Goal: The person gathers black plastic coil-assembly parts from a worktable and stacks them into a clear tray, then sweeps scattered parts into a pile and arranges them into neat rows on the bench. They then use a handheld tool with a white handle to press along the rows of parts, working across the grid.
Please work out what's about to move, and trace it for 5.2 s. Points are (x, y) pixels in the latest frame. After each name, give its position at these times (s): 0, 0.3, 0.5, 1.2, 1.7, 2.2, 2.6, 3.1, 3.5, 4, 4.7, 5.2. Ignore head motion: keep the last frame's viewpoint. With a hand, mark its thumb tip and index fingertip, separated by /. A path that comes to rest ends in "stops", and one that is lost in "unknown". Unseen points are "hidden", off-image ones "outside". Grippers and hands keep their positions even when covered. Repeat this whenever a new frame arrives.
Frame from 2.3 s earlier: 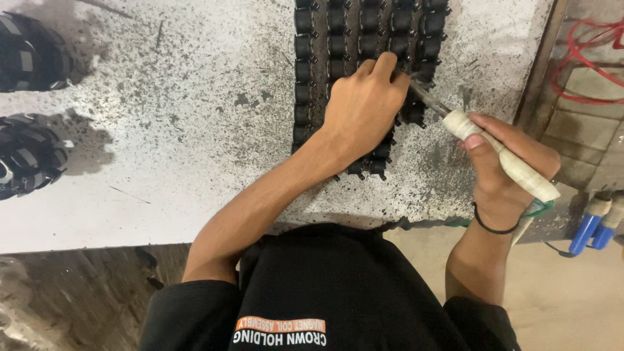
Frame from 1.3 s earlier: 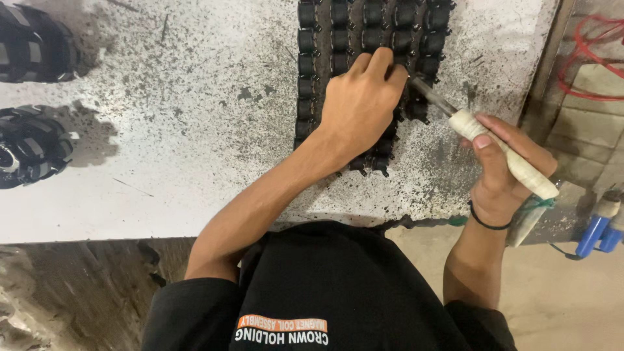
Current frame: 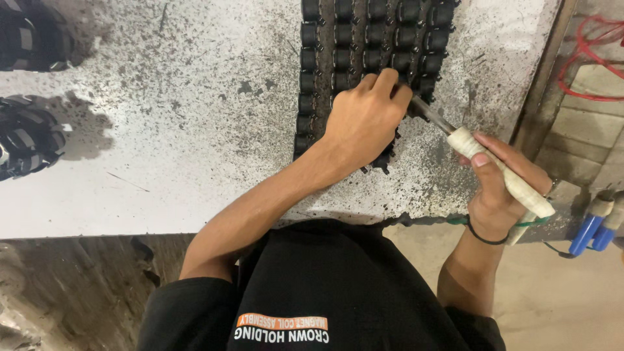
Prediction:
soldering iron with white handle: (480, 155) (482, 153) (480, 153) (477, 170) (473, 178) (469, 179) (469, 194) (461, 200) (458, 203) (462, 208) (453, 202) (454, 203)
left hand: (384, 109)/(395, 95) (387, 111)/(396, 97) (386, 111)/(398, 95) (375, 115)/(395, 94) (378, 129)/(389, 119) (384, 135)/(394, 120) (363, 134)/(382, 112) (374, 151)/(386, 138) (381, 153)/(387, 141) (361, 153)/(382, 132) (372, 147)/(384, 135) (373, 150)/(385, 136)
right hand: (481, 156)/(480, 143) (476, 153)/(479, 138) (475, 150)/(480, 136) (483, 170)/(483, 157) (472, 179)/(471, 163) (459, 174)/(471, 155) (473, 196)/(473, 178) (462, 201)/(462, 184) (450, 196)/(458, 182) (467, 211)/(468, 193) (456, 207)/(458, 187) (453, 205)/(458, 187)

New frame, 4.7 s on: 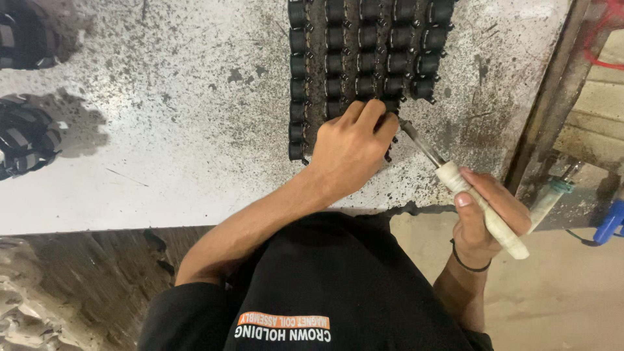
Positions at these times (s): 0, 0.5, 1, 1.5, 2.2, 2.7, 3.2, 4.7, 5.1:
soldering iron with white handle: (462, 189) (463, 190) (459, 208) (460, 208) (466, 213) (452, 228) (450, 228) (431, 225) (430, 226)
left hand: (374, 133)/(386, 119) (376, 136)/(388, 121) (363, 148)/(377, 132) (380, 157)/(386, 142) (370, 149)/(386, 129) (364, 173)/(377, 155) (376, 174)/(383, 159) (349, 176)/(357, 158) (356, 175)/(364, 157)
right hand: (465, 195)/(468, 173) (461, 192)/(468, 173) (464, 212)/(467, 193) (460, 209)/(464, 191) (460, 211)/(470, 191) (455, 233)/(459, 214) (446, 226)/(454, 208) (431, 225)/(438, 207) (423, 221)/(432, 203)

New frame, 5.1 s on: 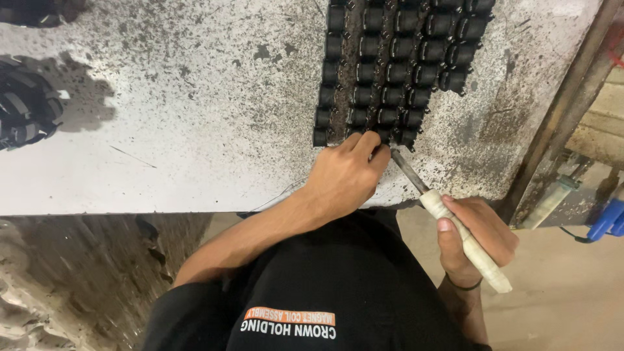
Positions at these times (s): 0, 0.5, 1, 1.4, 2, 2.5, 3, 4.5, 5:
soldering iron with white handle: (448, 218) (446, 217) (462, 197) (457, 197) (456, 200) (478, 187) (470, 178) (478, 183) (477, 158)
left hand: (371, 166)/(382, 148) (375, 164)/(383, 148) (366, 105)/(388, 89) (374, 144)/(381, 130) (380, 143)/(388, 129) (324, 111)/(354, 108) (378, 116)/(393, 94) (375, 123)/(395, 98) (381, 103)/(398, 84)
right hand: (442, 214)/(450, 196) (439, 211)/(448, 192) (469, 203)/(473, 185) (460, 199)/(461, 183) (447, 192)/(456, 175) (481, 190)/(496, 173) (476, 183)/(496, 168) (480, 179)/(485, 164) (484, 165)/(510, 151)

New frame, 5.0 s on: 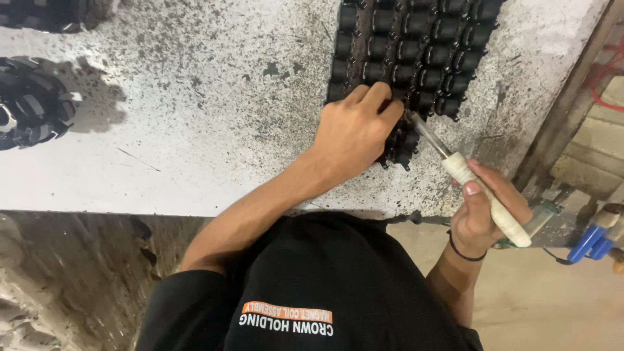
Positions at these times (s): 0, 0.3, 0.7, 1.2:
right hand: (474, 186)/(498, 173) (470, 179)/(478, 167) (456, 171)/(470, 155) (460, 169)/(471, 155)

